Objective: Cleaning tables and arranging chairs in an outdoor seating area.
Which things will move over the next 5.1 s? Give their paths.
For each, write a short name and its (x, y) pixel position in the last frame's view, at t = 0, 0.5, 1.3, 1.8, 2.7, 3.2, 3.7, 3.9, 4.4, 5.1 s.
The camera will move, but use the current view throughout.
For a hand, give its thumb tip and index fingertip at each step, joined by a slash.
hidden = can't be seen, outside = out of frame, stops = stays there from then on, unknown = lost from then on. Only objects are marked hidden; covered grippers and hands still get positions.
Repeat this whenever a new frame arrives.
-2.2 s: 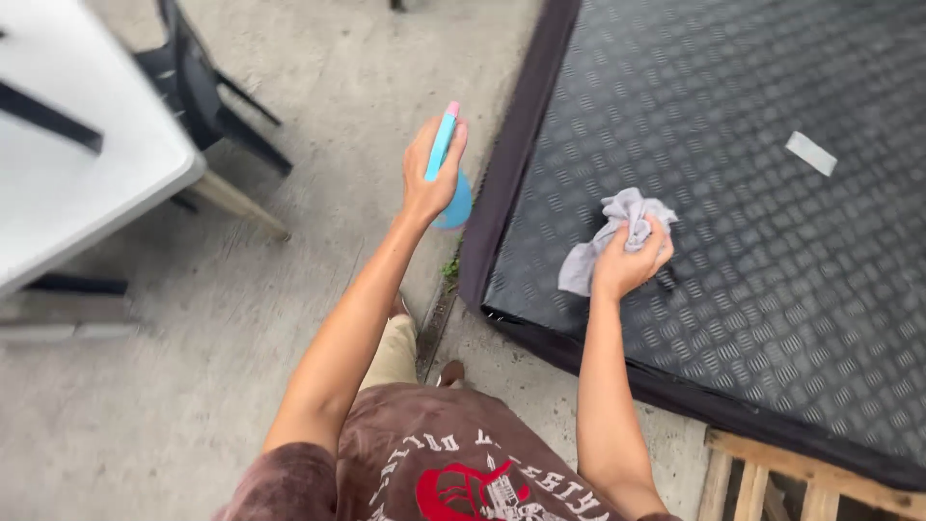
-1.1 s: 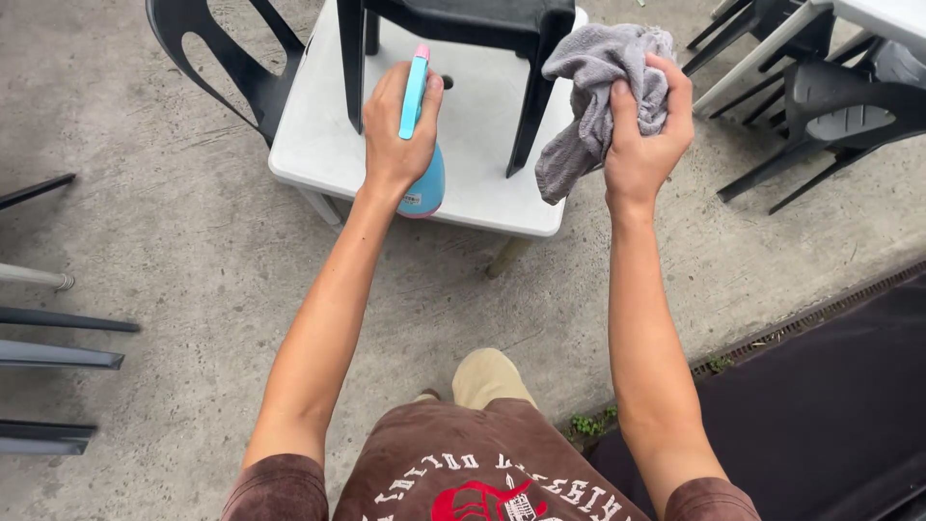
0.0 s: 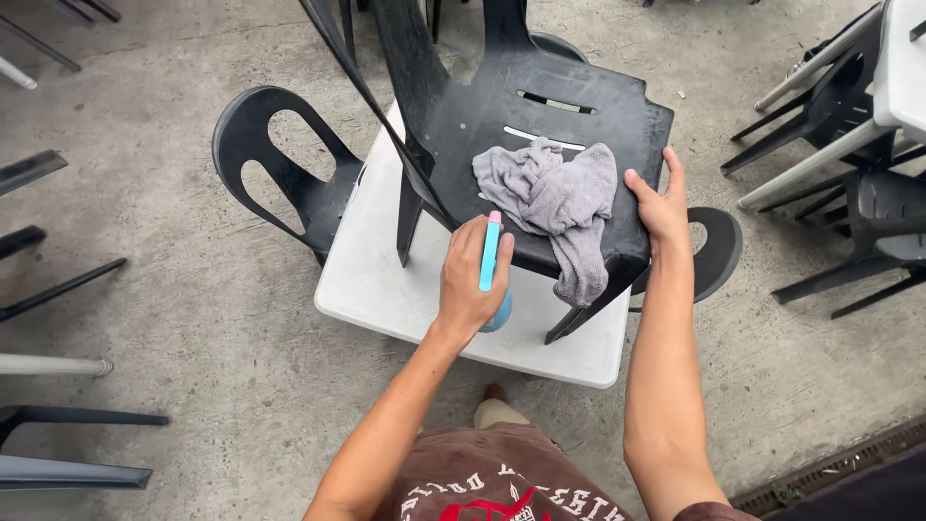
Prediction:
blue spray bottle with pink nozzle: (492, 282) (414, 183) (414, 214) (427, 166) (372, 124) (341, 152) (357, 132) (363, 141) (359, 143) (316, 137)
grey cleaning cloth: (556, 200) (556, 200) (499, 152) (658, 121) (578, 176) (582, 145) (531, 130) (521, 114) (479, 158) (483, 152)
black plastic chair: (528, 137) (567, 168) (558, 159) (562, 131) (485, 141) (477, 155) (486, 134) (498, 141) (509, 156) (505, 146)
left hand: (510, 240)/(497, 219) (446, 139)/(443, 136) (461, 161)/(453, 152) (495, 110)/(477, 128) (443, 101)/(428, 104) (408, 130)/(387, 133) (393, 127)/(382, 99) (402, 131)/(391, 103) (402, 141)/(397, 111) (378, 97)/(367, 95)
right hand: (626, 174)/(665, 147) (591, 225)/(633, 240) (465, 200)/(482, 160) (660, 126)/(677, 134) (567, 176)/(600, 176) (573, 137)/(636, 97) (520, 172)/(511, 128) (515, 140)/(501, 99) (475, 184)/(474, 149) (458, 171)/(469, 139)

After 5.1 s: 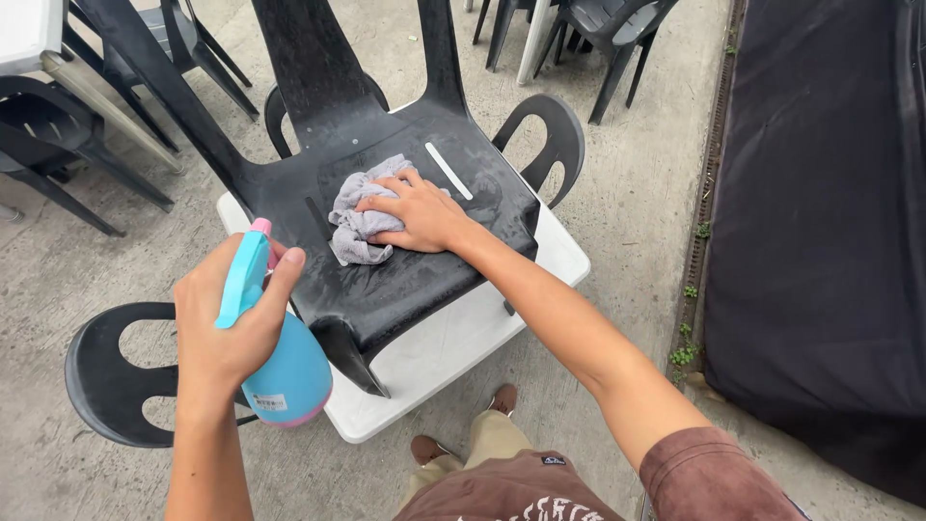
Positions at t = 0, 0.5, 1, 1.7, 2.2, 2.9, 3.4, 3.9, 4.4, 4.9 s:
blue spray bottle with pink nozzle: (275, 340) (329, 335) (391, 323) (403, 324) (423, 316) (425, 356) (429, 366) (403, 361) (401, 350) (390, 360)
grey cleaning cloth: (368, 211) (362, 206) (372, 204) (369, 220) (364, 217) (384, 168) (427, 110) (385, 191) (319, 140) (287, 165)
left hand: (297, 254)/(278, 262) (339, 246)/(330, 263) (367, 239)/(363, 249) (383, 250)/(371, 270) (395, 237)/(381, 241) (416, 273)/(399, 296) (412, 288)/(400, 313) (416, 313)/(392, 316) (399, 323)/(371, 294) (388, 334)/(349, 297)
right hand: (374, 245)/(358, 212) (368, 242)/(354, 209) (379, 243)/(361, 213) (370, 235)/(373, 207) (370, 231)/(373, 205) (388, 172)/(402, 163) (452, 97)/(436, 104) (420, 204)/(401, 152) (315, 178)/(297, 137) (292, 193)/(273, 163)

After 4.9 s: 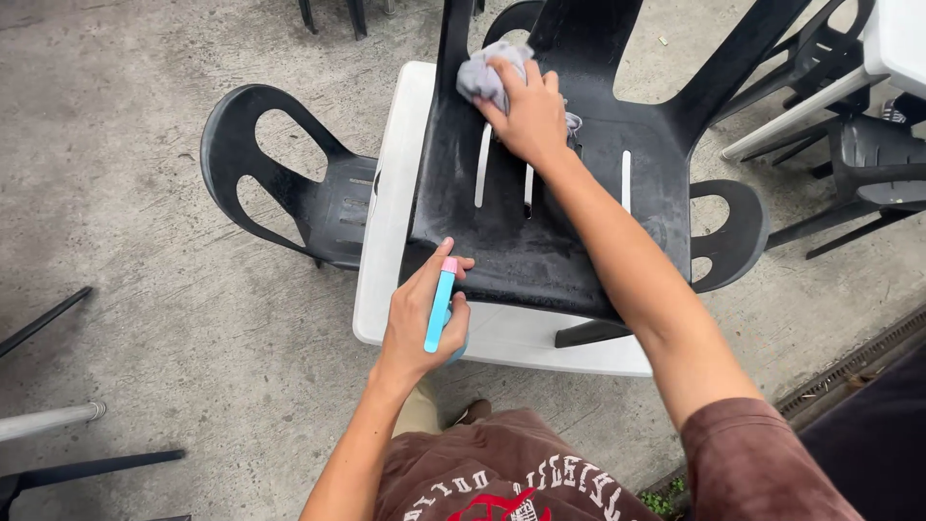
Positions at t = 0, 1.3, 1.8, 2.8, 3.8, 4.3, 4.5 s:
blue spray bottle with pink nozzle: (441, 314) (444, 296) (535, 327) (467, 290) (338, 181) (344, 164) (333, 197)
grey cleaning cloth: (496, 78) (561, 205) (552, 203) (534, 192) (519, 162) (502, 176) (528, 179)
black plastic chair: (553, 181) (564, 157) (564, 164) (554, 155) (537, 130) stops
left hand: (457, 292)/(454, 235) (480, 280)/(467, 256) (568, 285)/(559, 281) (500, 228)/(508, 232) (419, 160)/(391, 155) (420, 152)/(398, 147) (428, 187)/(394, 173)
right hand: (479, 106)/(487, 68) (556, 245)/(568, 176) (553, 235)/(569, 175) (522, 222)/(561, 174) (500, 187)/(519, 153) (480, 210)/(498, 161) (514, 217)/(520, 172)

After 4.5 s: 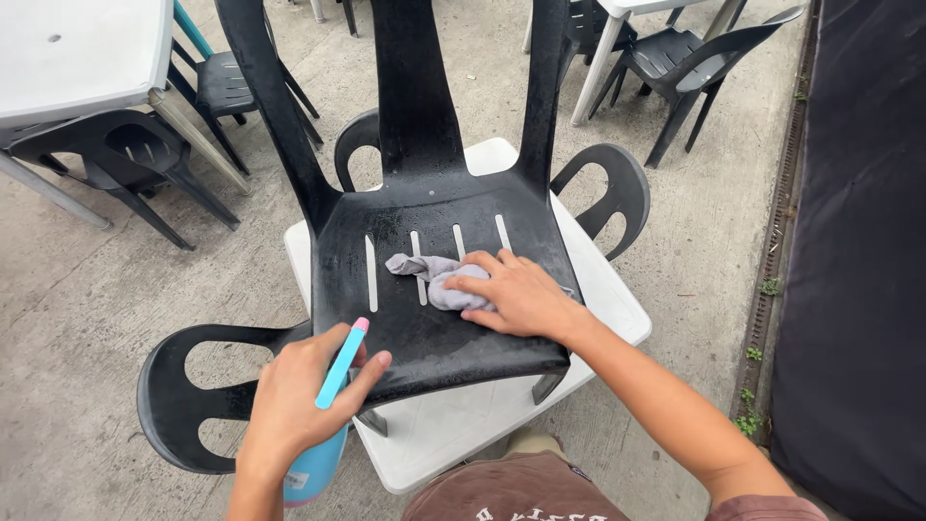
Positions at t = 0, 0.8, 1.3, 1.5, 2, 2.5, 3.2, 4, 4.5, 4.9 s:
blue spray bottle with pink nozzle: (321, 423) (432, 409) (440, 399) (441, 394) (433, 395) (436, 393) (456, 382) (438, 394) (411, 473) (293, 436)
grey cleaning cloth: (454, 282) (483, 247) (466, 210) (491, 265) (538, 278) (542, 280) (503, 170) (487, 210) (474, 223) (467, 226)
black plastic chair: (437, 249) (465, 244) (466, 249) (461, 249) (457, 262) (462, 258) (474, 239) (457, 254) (426, 272) (426, 272)
left hand: (389, 356)/(355, 364) (438, 373)/(413, 377) (444, 360)/(418, 361) (448, 355)/(420, 347) (447, 363)/(413, 353) (448, 360)/(411, 346) (465, 349)/(433, 336) (451, 364)/(421, 347) (408, 428)/(398, 422) (348, 355)/(335, 356)
right hand: (466, 316)/(445, 282) (495, 273)/(469, 250) (475, 246)/(463, 221) (495, 314)/(482, 287) (555, 303)/(560, 277) (543, 315)/(533, 288) (481, 195)/(474, 165) (468, 245)/(468, 214) (454, 256)/(453, 221) (460, 266)/(463, 219)

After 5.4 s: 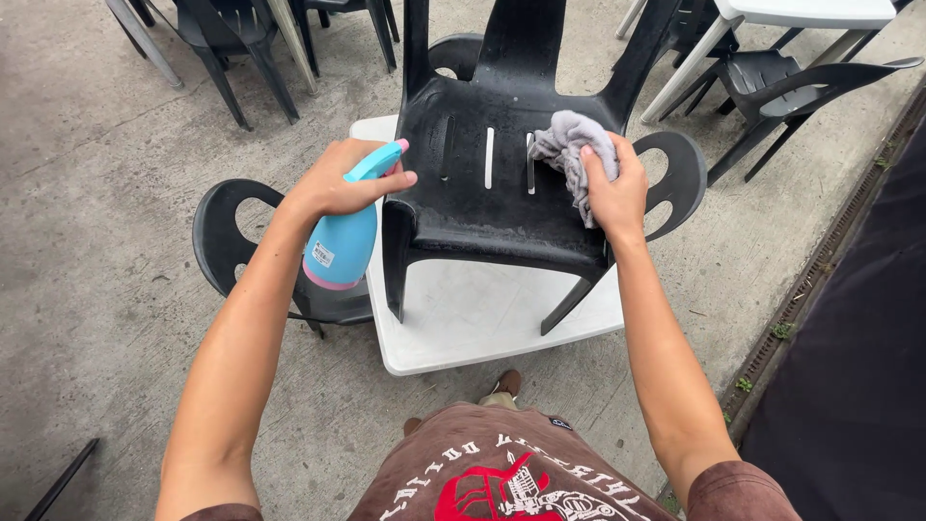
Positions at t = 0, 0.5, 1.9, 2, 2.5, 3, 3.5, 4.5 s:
blue spray bottle with pink nozzle: (346, 224) (355, 231) (353, 225) (353, 225) (336, 223) (431, 148) (493, 133) (467, 154)
grey cleaning cloth: (574, 156) (449, 203) (505, 187) (551, 177) (572, 171) (577, 178) (572, 182) (501, 21)
black plastic chair: (506, 159) (498, 150) (497, 135) (496, 132) (502, 153) stops
left hand: (412, 177)/(392, 184) (394, 205)/(377, 185) (383, 190)/(363, 179) (383, 190)/(363, 181) (388, 177)/(370, 176) (480, 79)/(464, 91) (492, 61)/(483, 76) (493, 122)/(486, 78)
right hand: (578, 157)/(592, 138) (442, 222)/(449, 164) (495, 201)/(530, 169) (534, 189)/(569, 164) (560, 180)/(595, 151) (569, 188)/(604, 153) (563, 199)/(587, 150) (513, 31)/outside

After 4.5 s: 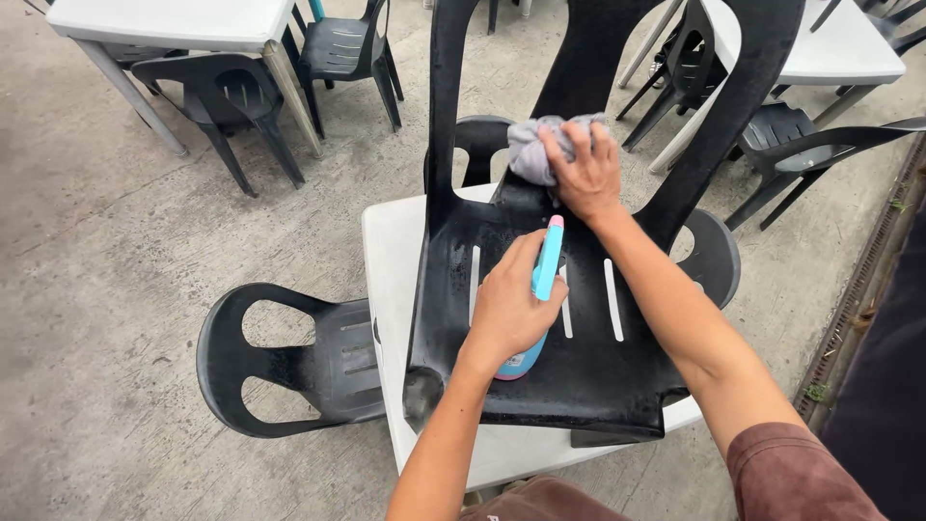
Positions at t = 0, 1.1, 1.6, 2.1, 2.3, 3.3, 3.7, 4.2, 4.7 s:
blue spray bottle with pink nozzle: (530, 314) (536, 305) (532, 302) (530, 301) (532, 299) (535, 304) (536, 296) (536, 298) (528, 294)
grey cleaning cloth: (547, 148) (554, 96) (463, 39) (430, 97) (452, 183) (721, 34) (667, 198) (723, 122) (563, 42)
left hand: (557, 281)/(547, 233) (555, 271)/(556, 229) (555, 271)/(553, 227) (556, 270)/(553, 226) (555, 272)/(554, 229) (552, 272)/(556, 240) (552, 269)/(559, 232) (556, 263)/(559, 223) (555, 262)/(555, 220)
right hand: (559, 154)/(544, 125) (580, 95)/(568, 72) (497, 19)/(487, 4) (455, 107)/(450, 66) (461, 186)/(447, 155) (748, 49)/outside (681, 206)/(681, 173) (740, 138)/(742, 93) (583, 49)/(575, 19)

